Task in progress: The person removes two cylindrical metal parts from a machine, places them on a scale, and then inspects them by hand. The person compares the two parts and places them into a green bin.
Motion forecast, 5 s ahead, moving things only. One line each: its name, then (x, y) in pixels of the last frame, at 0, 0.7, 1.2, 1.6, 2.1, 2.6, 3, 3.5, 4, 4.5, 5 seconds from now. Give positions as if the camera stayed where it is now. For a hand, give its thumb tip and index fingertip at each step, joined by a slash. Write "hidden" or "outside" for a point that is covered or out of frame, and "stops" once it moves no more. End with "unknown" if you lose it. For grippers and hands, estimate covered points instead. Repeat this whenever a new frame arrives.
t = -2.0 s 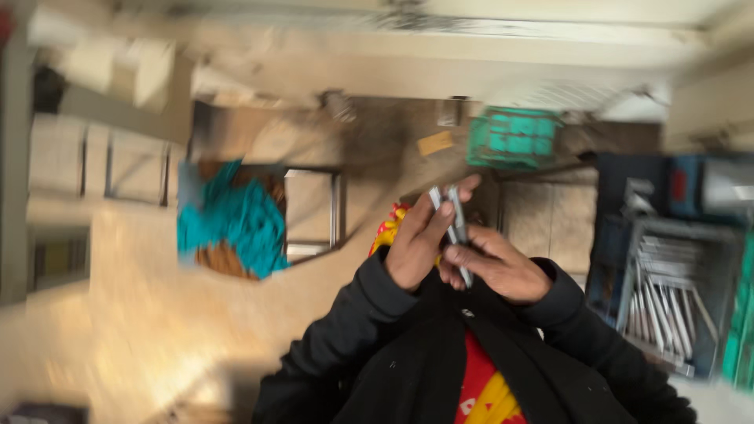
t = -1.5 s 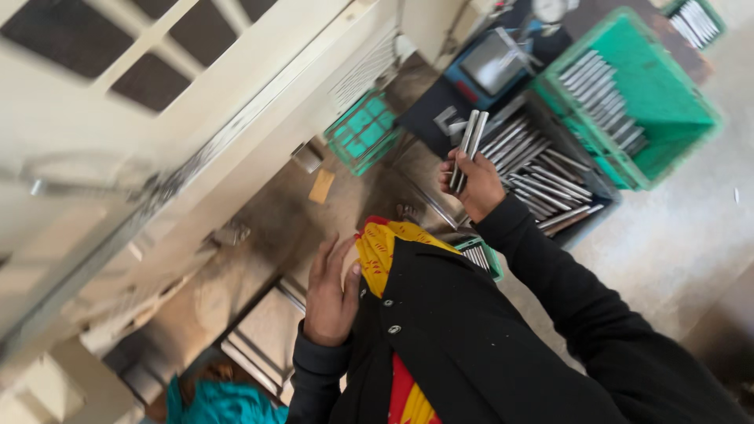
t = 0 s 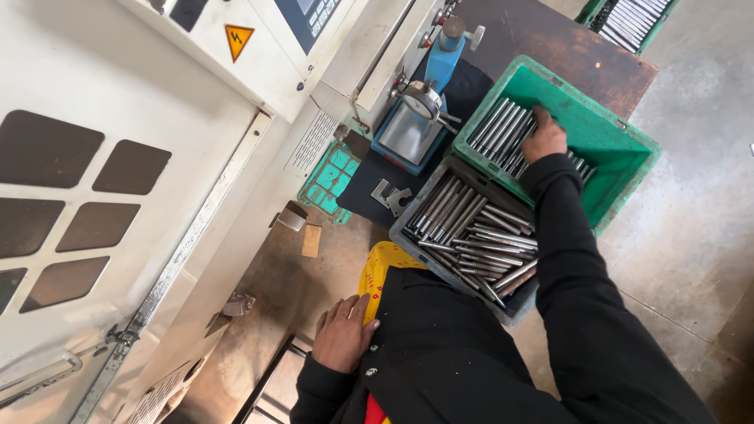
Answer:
cylindrical steel rod: hidden hidden hidden hidden (444, 173) (283, 292) outside outside outside outside outside
cylindrical steel rod: hidden hidden hidden hidden (454, 179) (304, 288) outside outside outside outside outside
left hand: (376, 323)/(363, 294) (377, 325)/(367, 297) (355, 337)/(344, 311) (315, 350)/(302, 329) (303, 361)/(289, 341) (252, 377)/(236, 350) (204, 421)/(184, 410) outside outside outside outside
right hand: (535, 132)/(535, 107) (539, 137)/(538, 107) (435, 234)/(427, 206) (436, 232)/(426, 205) (429, 170)/(430, 170) (281, 286)/(280, 289) outside outside outside outside outside

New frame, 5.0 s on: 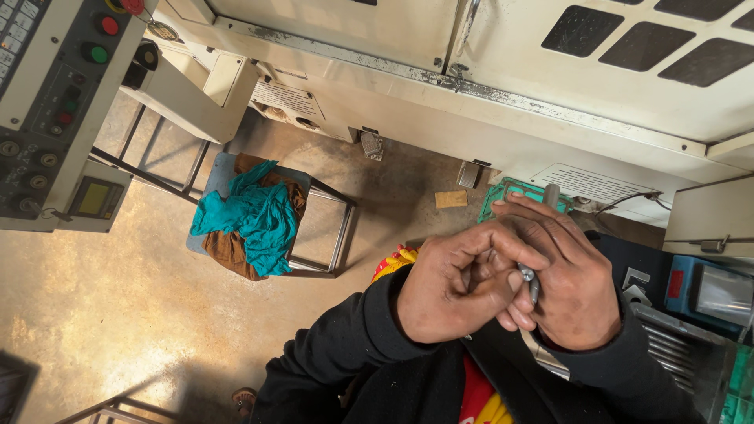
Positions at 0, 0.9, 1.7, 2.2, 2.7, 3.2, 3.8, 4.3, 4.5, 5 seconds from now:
cylindrical steel rod: (549, 208) (530, 250) (518, 243) (507, 238) (501, 243) (497, 240) (454, 157) (450, 46) outside outside
cylindrical steel rod: (530, 283) (537, 278) (528, 280) (541, 244) (500, 256) (499, 252) (450, 171) (492, 85) (487, 52) outside
cream sliding machine door with windows: (336, 16) (336, 16) (336, 16) (336, 16) (336, 16) (336, 16) (336, 16) (336, 16) (336, 16) outside
cream sliding machine door with windows: (642, 35) (642, 35) (642, 35) (642, 35) (642, 35) (642, 35) (642, 35) (642, 35) (642, 35) outside
left hand: (511, 277)/(538, 262) (524, 298)/(521, 263) (511, 283)/(517, 275) (456, 239)/(473, 201) (430, 227)/(449, 199) (420, 230)/(441, 200) (403, 153)/(444, 133) (438, 14)/(461, 6) outside outside
right hand: (498, 270)/(499, 223) (497, 261)/(502, 226) (493, 255)/(501, 221) (549, 221)/(507, 224) (501, 239)/(476, 227) (507, 232)/(474, 224) (484, 173)/(464, 154) (499, 64)/(492, 58) (496, 7)/(491, 7) outside

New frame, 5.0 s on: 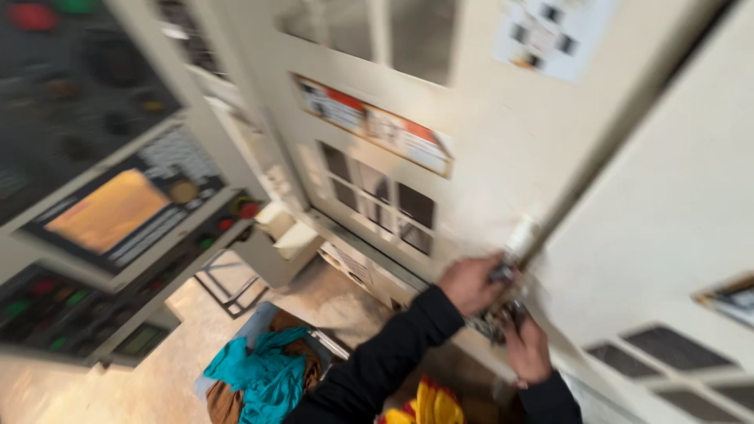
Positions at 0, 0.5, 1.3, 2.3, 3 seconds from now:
cylindrical steel rod: (500, 272) (430, 233) (310, 156) (292, 148) (310, 133)
cylindrical steel rod: (516, 313) (512, 320) (531, 326) (547, 327) (577, 326)
cream sliding machine door with windows: (395, 153) (354, 133) (289, 151) (281, 136) (299, 142)
cream sliding machine door with windows: (672, 271) (717, 298) (543, 299) (549, 273) (530, 273)
left hand: (509, 283)/(510, 259) (438, 236)/(441, 230) (318, 150)/(321, 154) (297, 139)/(302, 141) (316, 129)/(311, 124)
right hand: (505, 314)/(504, 310) (506, 317)/(504, 314) (524, 307)/(518, 322) (536, 298)/(531, 315) (568, 302)/(558, 305)

